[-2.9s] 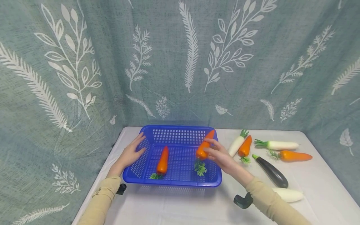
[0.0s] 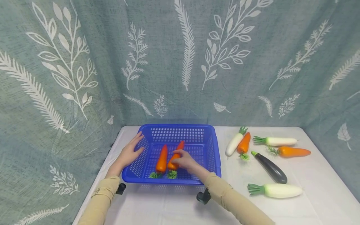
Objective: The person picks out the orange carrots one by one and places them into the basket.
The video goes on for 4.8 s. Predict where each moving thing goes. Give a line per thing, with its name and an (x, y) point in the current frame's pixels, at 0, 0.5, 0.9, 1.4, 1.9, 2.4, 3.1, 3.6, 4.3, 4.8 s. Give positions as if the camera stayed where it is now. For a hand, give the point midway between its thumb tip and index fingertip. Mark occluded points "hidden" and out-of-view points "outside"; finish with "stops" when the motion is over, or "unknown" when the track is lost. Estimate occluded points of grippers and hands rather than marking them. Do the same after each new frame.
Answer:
orange carrot with green leaves: (176, 157) (172, 160) (171, 160) (168, 161) stops
right hand: (166, 157) (164, 160) (163, 162) (162, 164) (159, 166) (160, 166) (160, 163) (161, 162) (161, 161) (163, 159)

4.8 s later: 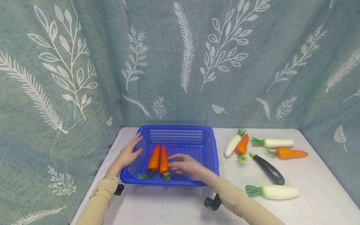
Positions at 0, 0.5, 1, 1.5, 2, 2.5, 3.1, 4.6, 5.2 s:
right hand: (162, 160) (166, 159) (174, 156) (182, 152) (188, 149) (196, 148) (205, 145) (232, 137) (234, 140)

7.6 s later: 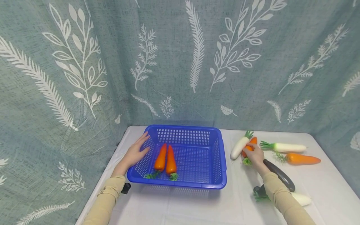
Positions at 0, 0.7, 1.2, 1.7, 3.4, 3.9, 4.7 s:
orange carrot with green leaves: (250, 147) (250, 148) (251, 146) (252, 144) (240, 140) (234, 140) (223, 142)
right hand: (237, 146) (238, 146) (239, 145) (241, 143) (230, 137) (225, 138) (215, 140)

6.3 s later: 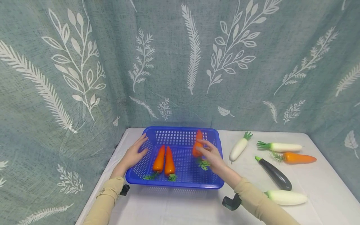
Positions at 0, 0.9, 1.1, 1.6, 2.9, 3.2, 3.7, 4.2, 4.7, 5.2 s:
orange carrot with green leaves: (198, 146) (188, 150) (186, 152) (183, 156) (179, 162) (178, 163) stops
right hand: (189, 144) (180, 148) (178, 150) (174, 153) (170, 162) (171, 163) stops

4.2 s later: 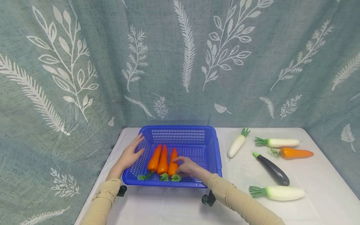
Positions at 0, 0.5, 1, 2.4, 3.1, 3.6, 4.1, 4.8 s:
right hand: (168, 167) (168, 167) (168, 165) (169, 158) (169, 155) (170, 151) (173, 152) (184, 150)

